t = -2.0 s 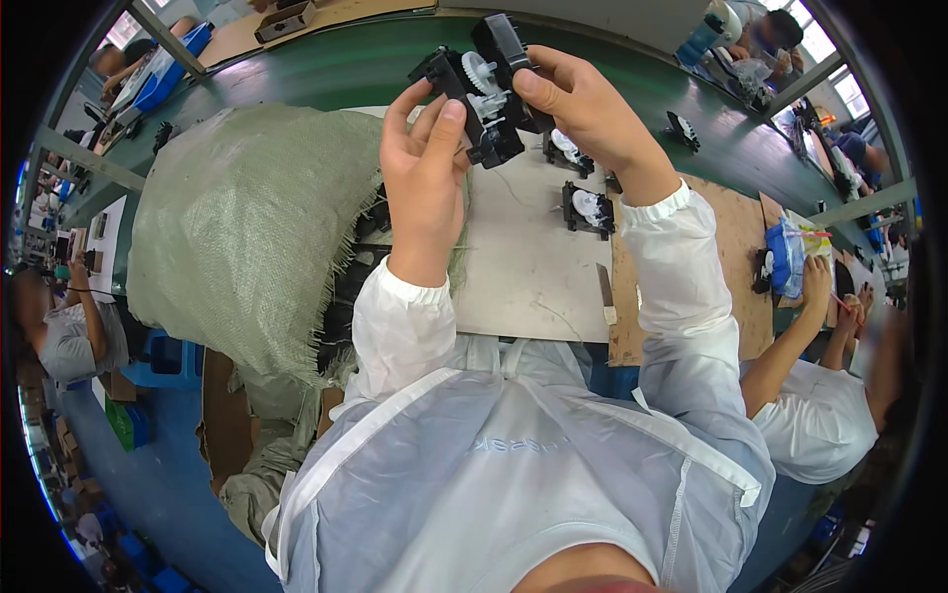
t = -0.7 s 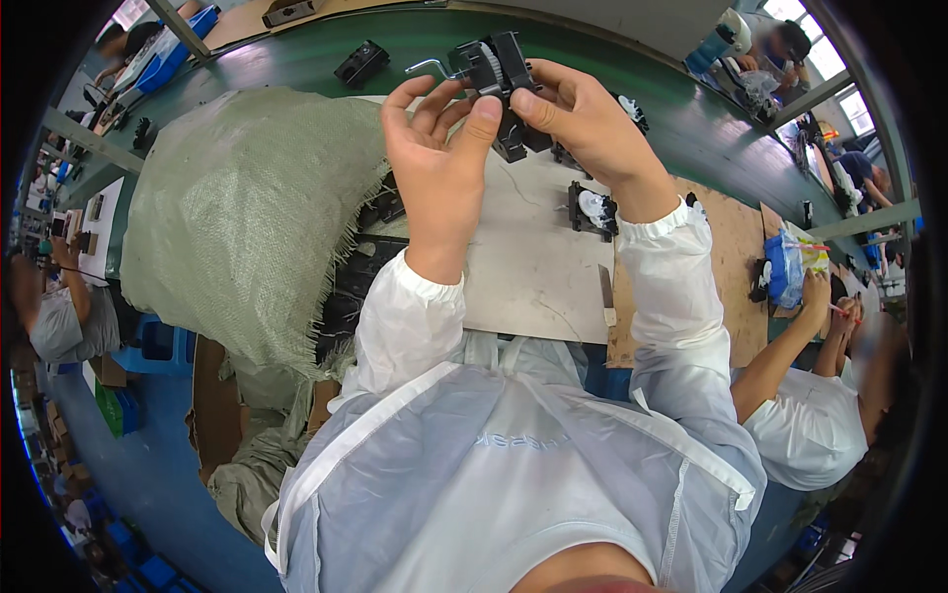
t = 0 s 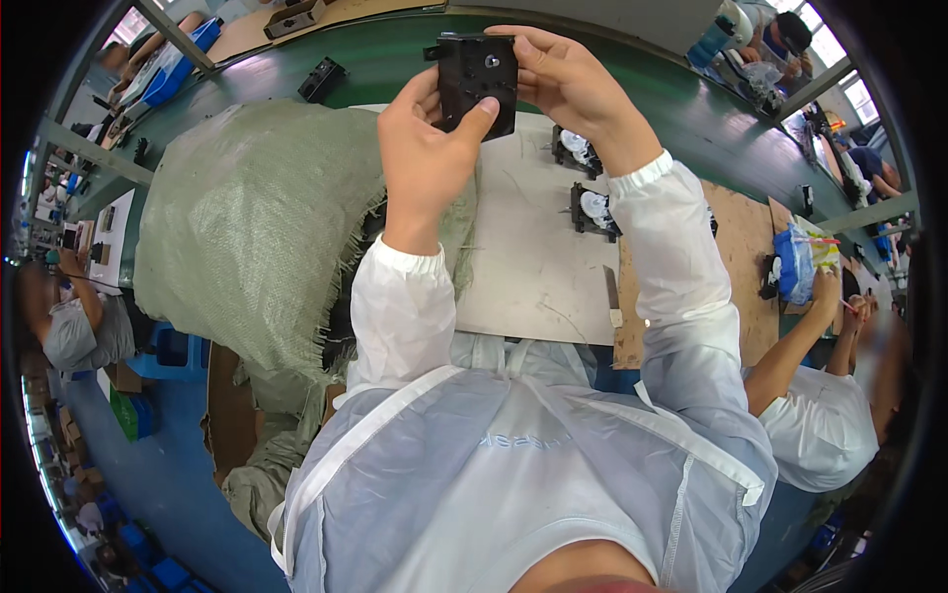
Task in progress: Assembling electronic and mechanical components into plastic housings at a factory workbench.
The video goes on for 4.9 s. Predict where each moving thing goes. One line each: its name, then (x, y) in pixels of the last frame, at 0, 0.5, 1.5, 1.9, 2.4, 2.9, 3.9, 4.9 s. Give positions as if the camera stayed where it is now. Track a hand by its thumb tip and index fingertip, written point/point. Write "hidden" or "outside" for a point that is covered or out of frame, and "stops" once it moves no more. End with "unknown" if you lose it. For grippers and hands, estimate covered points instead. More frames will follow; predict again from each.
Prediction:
black mechanism with white gears: (449, 82) (444, 63) (458, 50) stops
black plastic housing cover: (480, 85) (448, 56) (462, 43) stops
black mechanism with white gears: (612, 110) (612, 110) (612, 110) (556, 55) outside (535, 52) (574, 93) (573, 92)
black plastic housing cover: hidden hidden (542, 78) (618, 94) (675, 110) (667, 122) (625, 96) (614, 98)
left hand: (486, 105)/(463, 73) (411, 208)/(402, 203) (428, 94)/(424, 91) (448, 67)/(443, 68) outside outside (522, 4)/(536, 32) (507, 13)/(520, 35)
right hand: (513, 36)/(483, 38) (456, 45)/(455, 56) (561, 88)/(546, 94) (648, 102)/(621, 99) (703, 148)/(646, 83) (625, 155)/(682, 79) (642, 122)/(623, 73) (629, 116)/(614, 75)

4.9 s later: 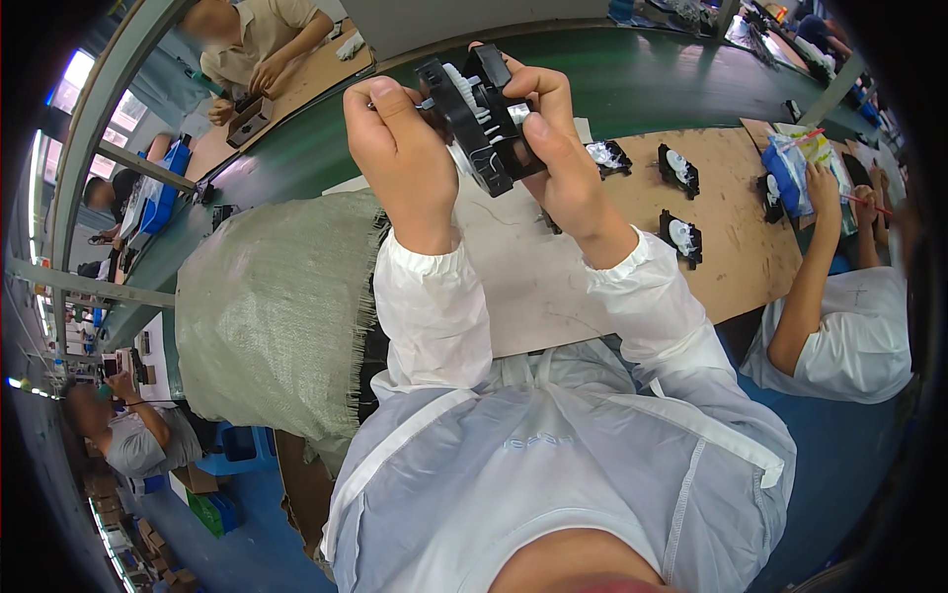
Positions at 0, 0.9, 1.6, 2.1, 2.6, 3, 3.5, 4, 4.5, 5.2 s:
black mechanism with white gears: (465, 126) (459, 134) (451, 141) (450, 148) (458, 123) (434, 100) (463, 89) (401, 107) stops
black plastic housing cover: (507, 111) (492, 118) (479, 125) (475, 134) (483, 115) (459, 91) (463, 81) (401, 100) stops
black mechanism with white gears: (706, 90) (706, 90) (706, 90) (706, 90) (706, 90) (706, 90) (706, 90) (706, 90) (323, 146) (326, 43)
black plastic housing cover: hidden hidden hidden hidden hidden hidden (434, 299) (423, 301) (469, 192) (524, 83)
left hand: (382, 84)/(408, 93) (396, 93)/(409, 108) (404, 104)/(407, 120) (414, 111)/(415, 126) (451, 107)/(446, 100) (477, 117)/(443, 82) (303, 178)/(295, 169) (314, 190)/(306, 187) (308, 169)/(307, 172) (273, 29)/(302, 27)
right hand: (526, 121)/(500, 89) (509, 130)/(483, 101) (505, 132)/(482, 106) (508, 137)/(483, 111) (502, 105)/(488, 58) (500, 43)/(474, 33) (463, 53)/(464, 51) (432, 302)/(434, 265) (469, 223)/(443, 170) (551, 82)/(526, 37)

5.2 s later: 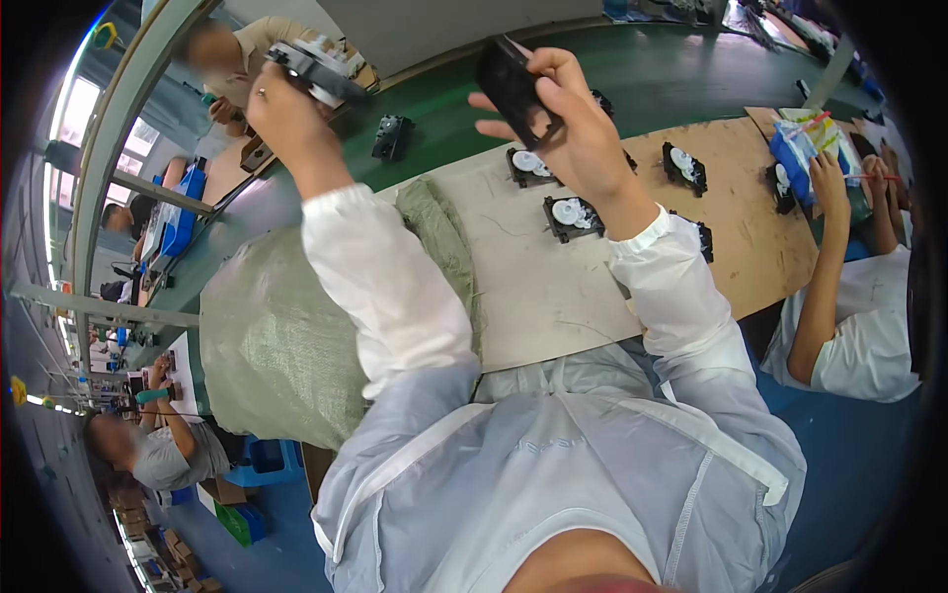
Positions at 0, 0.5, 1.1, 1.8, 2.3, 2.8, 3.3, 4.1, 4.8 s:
black mechanism with white gears: (318, 73) (411, 109) (409, 127) (403, 152) (393, 169) (415, 152) (390, 114) (259, 229) (259, 229)
black plastic housing cover: (517, 92) (469, 86) (451, 101) (438, 128) (438, 145) (456, 135) (422, 99) (258, 224) (258, 224)
black mechanism with white gears: (600, 104) (600, 104) (600, 104) (600, 104) (600, 104) (600, 104) (600, 104) (352, 174) (290, 174)
left hand: (261, 72)/(289, 66) (346, 73)/(378, 79) (345, 84)/(376, 90) (369, 105)/(395, 116) (397, 116)/(414, 126) (420, 113)/(436, 113) (445, 111)/(429, 92) (333, 187)/(333, 191) (250, 108)/(260, 89)
right hand: (532, 96)/(504, 52) (485, 113)/(465, 32) (472, 131)/(443, 54) (473, 154)/(437, 85) (481, 155)/(447, 89) (490, 120)/(469, 67) (451, 42)/(443, 47) (437, 303)/(445, 282) (458, 197)/(447, 135)

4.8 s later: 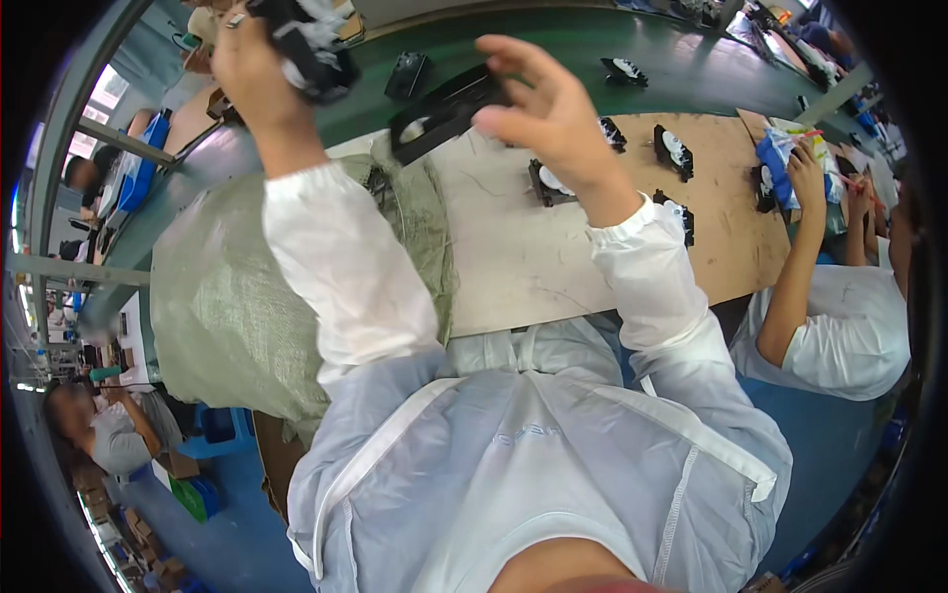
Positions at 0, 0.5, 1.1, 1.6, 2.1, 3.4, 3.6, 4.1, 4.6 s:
black mechanism with white gears: (308, 44) (461, 46) (440, 64) (440, 77) (455, 94) (411, 35) (393, 39) (447, 53) (440, 91)
black plastic housing cover: (447, 114) (515, 66) (502, 69) (490, 76) (494, 89) (438, 35) (413, 39) (449, 47) (437, 83)
black mechanism with white gears: (624, 71) (624, 71) (624, 71) (624, 71) (624, 71) (624, 71) (624, 71) (624, 71) (336, 88)
left hand: (249, 12)/outside (402, 6)/(426, 13) (403, 19)/(422, 29) (411, 42)/(426, 53) (418, 56)/(436, 65) (428, 48)/(410, 31) (415, 50)/(396, 35) (317, 137)/(318, 126) (327, 140)/(328, 139)
right hand: (469, 134)/(462, 71) (534, 17)/outside (507, 22)/outside (491, 35)/(445, 29) (498, 49)/(459, 34) outside/(433, 4) outside/(407, 3) (416, 15)/(430, 35) (409, 72)/(435, 59)

